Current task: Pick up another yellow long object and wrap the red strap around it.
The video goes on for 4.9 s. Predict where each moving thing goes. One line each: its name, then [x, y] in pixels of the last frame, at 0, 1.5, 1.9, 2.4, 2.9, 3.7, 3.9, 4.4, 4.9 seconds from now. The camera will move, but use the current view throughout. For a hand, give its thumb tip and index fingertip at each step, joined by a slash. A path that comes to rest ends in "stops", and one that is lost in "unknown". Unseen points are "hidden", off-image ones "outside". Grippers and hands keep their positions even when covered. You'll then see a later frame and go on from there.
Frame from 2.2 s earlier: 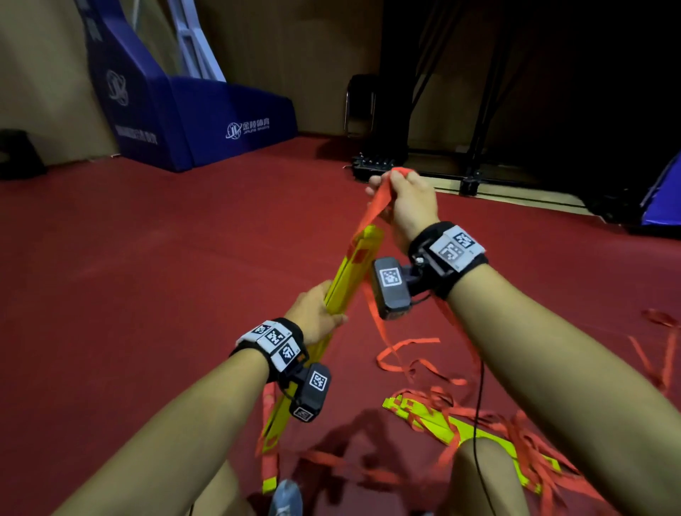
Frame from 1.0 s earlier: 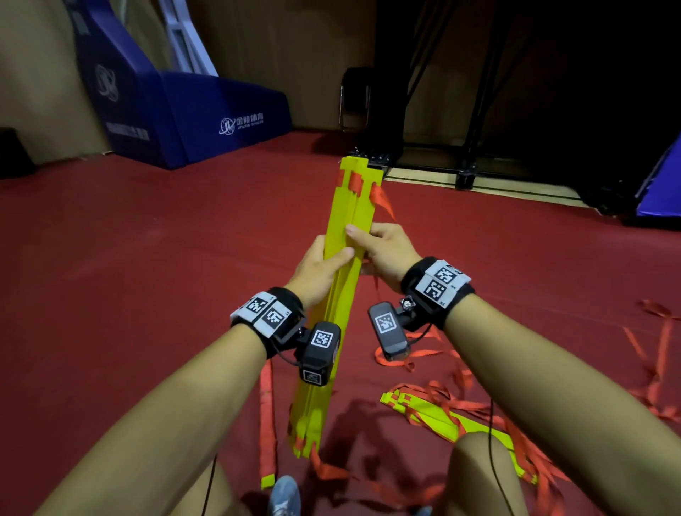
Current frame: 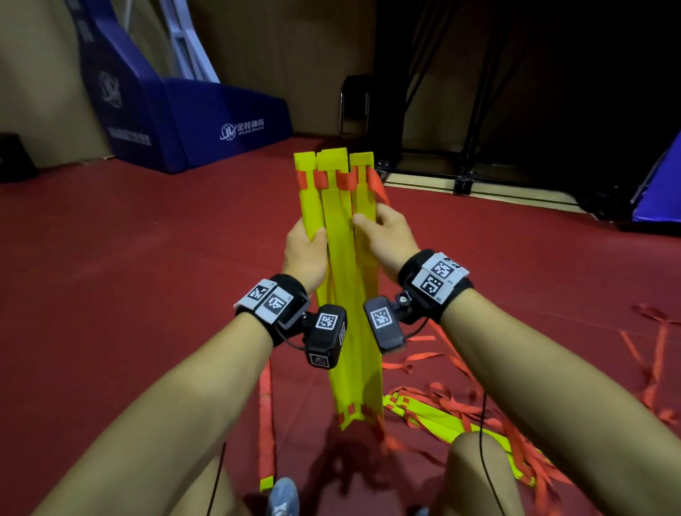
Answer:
bundle of long yellow slats: [346, 285] [322, 289] [318, 288] [346, 298] [303, 289] [322, 324] [320, 330] [289, 337] [304, 302]
long red strap: [379, 189] [377, 208] [388, 209] [346, 194] [366, 210] [341, 225] [347, 237] [358, 229] [345, 234]
left hand: [320, 227]/[330, 216] [327, 237]/[319, 221] [324, 226]/[311, 240] [350, 215]/[356, 248] [320, 247]/[313, 241] [331, 245]/[349, 252] [324, 255]/[348, 265] [323, 254]/[326, 252] [312, 227]/[322, 228]
right hand: [351, 213]/[346, 217] [346, 214]/[338, 226] [361, 209]/[347, 233] [349, 201]/[331, 208] [422, 179]/[391, 201] [345, 281]/[341, 258] [340, 272]/[336, 275] [362, 241]/[358, 241] [349, 279]/[376, 284]

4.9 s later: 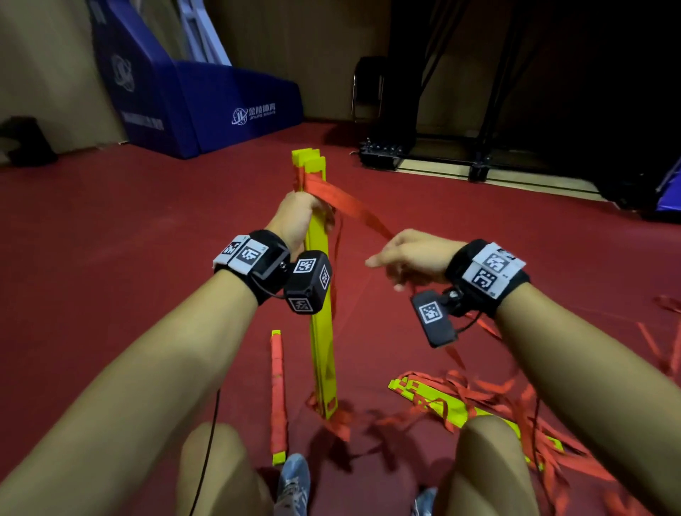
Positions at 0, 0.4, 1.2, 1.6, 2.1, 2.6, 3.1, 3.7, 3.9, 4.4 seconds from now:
bundle of long yellow slats: [319, 282] [338, 280] [346, 290] [352, 275] [352, 284] [336, 260] [312, 233] [308, 237] [311, 228] [284, 208]
long red strap: [362, 214] [357, 214] [348, 204] [339, 224] [324, 238] [321, 213] [335, 243] [339, 241] [348, 237] [360, 239]
left hand: [329, 207]/[339, 208] [349, 219]/[364, 206] [361, 186]/[354, 197] [326, 176]/[327, 183] [275, 171]/[281, 178] [342, 221]/[333, 222] [291, 192]/[289, 200] [297, 206]/[302, 209] [338, 219]/[344, 226] [316, 212]/[312, 211]
right hand: [365, 260]/[393, 265] [330, 236]/[341, 229] [356, 200]/[360, 225] [346, 235]/[365, 261] [350, 268]/[363, 297] [337, 245]/[345, 267] [357, 257]/[377, 278] [357, 255]/[375, 276] [354, 249]/[377, 268] [378, 247]/[399, 260]

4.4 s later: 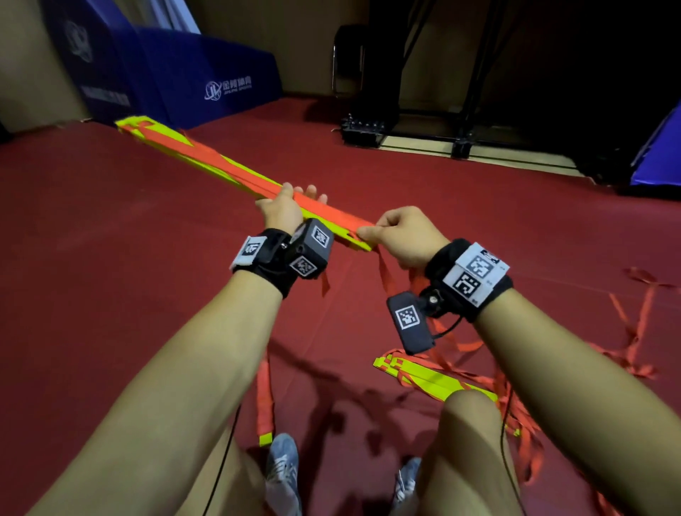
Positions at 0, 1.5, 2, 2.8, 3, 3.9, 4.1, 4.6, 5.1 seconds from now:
bundle of long yellow slats: [255, 185] [332, 257] [335, 276] [322, 313] [338, 312] [320, 286] [323, 280] [332, 310] [343, 291]
long red strap: [338, 218] [345, 167] [346, 167] [356, 205] [356, 205] [360, 174] [355, 170] [355, 192] [356, 179]
left hand: [291, 190]/[287, 189] [341, 200]/[346, 187] [341, 178]/[350, 185] [373, 198]/[372, 202] [376, 182]/[389, 208] [334, 159]/[351, 189] [328, 154]/[351, 192] [345, 167]/[359, 237] [354, 174]/[359, 198]
right hand: [357, 225]/[379, 238] [354, 173]/[356, 198] [347, 181]/[356, 215] [341, 201]/[352, 174] [348, 201]/[351, 204] [374, 178]/[392, 198] [373, 162]/[387, 187] [356, 181]/[346, 172] [346, 170]/[371, 183]

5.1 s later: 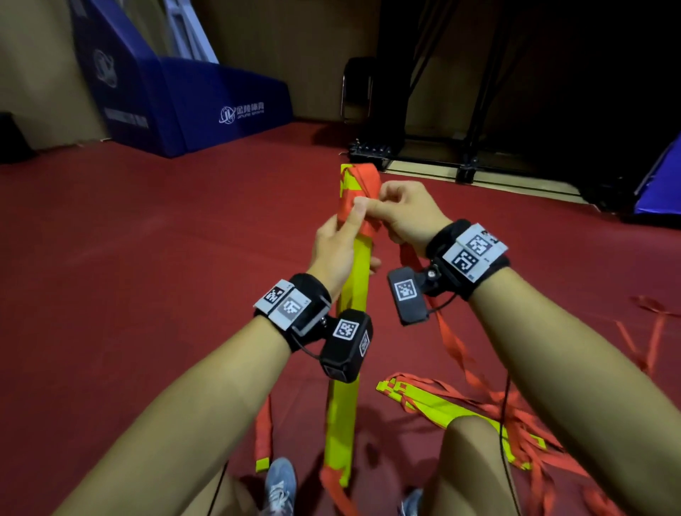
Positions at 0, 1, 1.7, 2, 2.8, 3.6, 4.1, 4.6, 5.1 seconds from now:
bundle of long yellow slats: [349, 314] [343, 272] [327, 244] [353, 267] [354, 269] [331, 272] [330, 278] [333, 282] [306, 306]
long red strap: [364, 207] [376, 158] [358, 127] [372, 133] [385, 146] [361, 154] [363, 160] [349, 157] [334, 164]
left hand: [362, 203]/[366, 224] [361, 120]/[404, 149] [387, 120]/[389, 145] [385, 125]/[386, 159] [393, 130]/[389, 167] [361, 135]/[351, 144] [360, 143]/[349, 150] [335, 132]/[362, 155] [321, 128]/[361, 171]
right hand: [355, 199]/[379, 212] [393, 104]/[383, 138] [370, 105]/[375, 123] [376, 98]/[385, 127] [389, 97]/[397, 128] [366, 101]/[370, 124] [361, 104]/[373, 127] [334, 117]/[354, 145] [334, 167]/[363, 160]

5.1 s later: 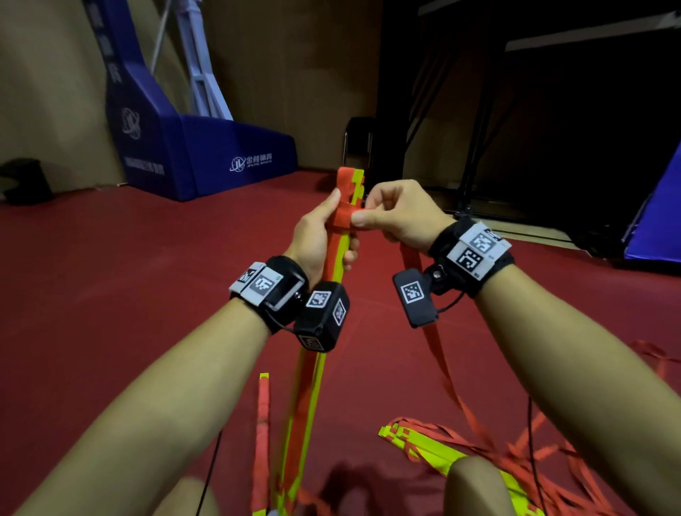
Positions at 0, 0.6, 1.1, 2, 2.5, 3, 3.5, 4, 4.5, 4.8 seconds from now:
bundle of long yellow slats: [319, 335] [340, 320] [343, 328] [352, 327] [357, 343] [367, 365] [358, 396] [355, 411] [361, 407] [363, 406]
long red strap: [346, 216] [366, 216] [367, 208] [366, 236] [383, 249] [380, 284] [373, 324] [366, 354] [376, 352] [378, 355]
left hand: [336, 188]/[368, 222] [346, 200]/[384, 229] [376, 236]/[381, 237] [368, 258]/[375, 277] [366, 263]/[375, 303] [366, 301]/[391, 326] [367, 341]/[373, 349] [360, 364]/[369, 372] [365, 358]/[373, 378] [367, 361]/[383, 382]
right hand: [346, 218]/[369, 213] [350, 213]/[369, 220] [371, 200]/[381, 211] [367, 234]/[384, 246] [378, 254]/[401, 267] [369, 287]/[377, 304] [365, 326]/[368, 341] [366, 355]/[370, 364] [373, 357]/[374, 360] [370, 360]/[374, 372]

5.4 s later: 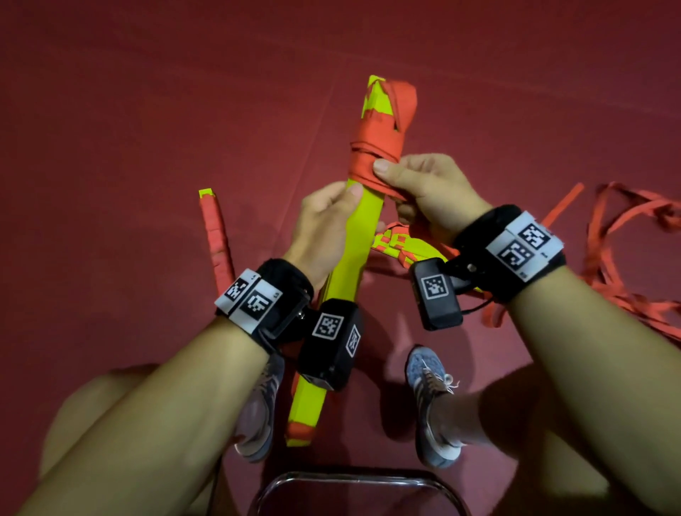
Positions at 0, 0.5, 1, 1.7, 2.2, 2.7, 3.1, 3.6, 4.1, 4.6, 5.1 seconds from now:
bundle of long yellow slats: [350, 259] [339, 278] [357, 259] [351, 247] [349, 266] [367, 231] [367, 244] [351, 254] [350, 259] [352, 248] [351, 261]
long red strap: [377, 154] [362, 158] [383, 155] [377, 146] [381, 148] [403, 133] [416, 130] [390, 142] [374, 142] stops
left hand: [355, 188]/[369, 197] [340, 190]/[367, 218] [364, 187]/[388, 224] [351, 178]/[372, 203] [367, 195]/[384, 234] [392, 204]/[376, 225] [376, 220]/[389, 235] [352, 201]/[367, 234] [356, 201]/[383, 249] [355, 191]/[374, 229] [350, 185]/[369, 230]
right hand: [375, 165]/[400, 187] [359, 181]/[390, 192] [356, 172]/[372, 186] [380, 164]/[396, 194] [370, 165]/[377, 186] [378, 147]/[386, 167] [388, 149]/[404, 180] [373, 160]/[392, 184] [366, 165]/[385, 190] [369, 170]/[393, 178] [371, 173]/[380, 176]

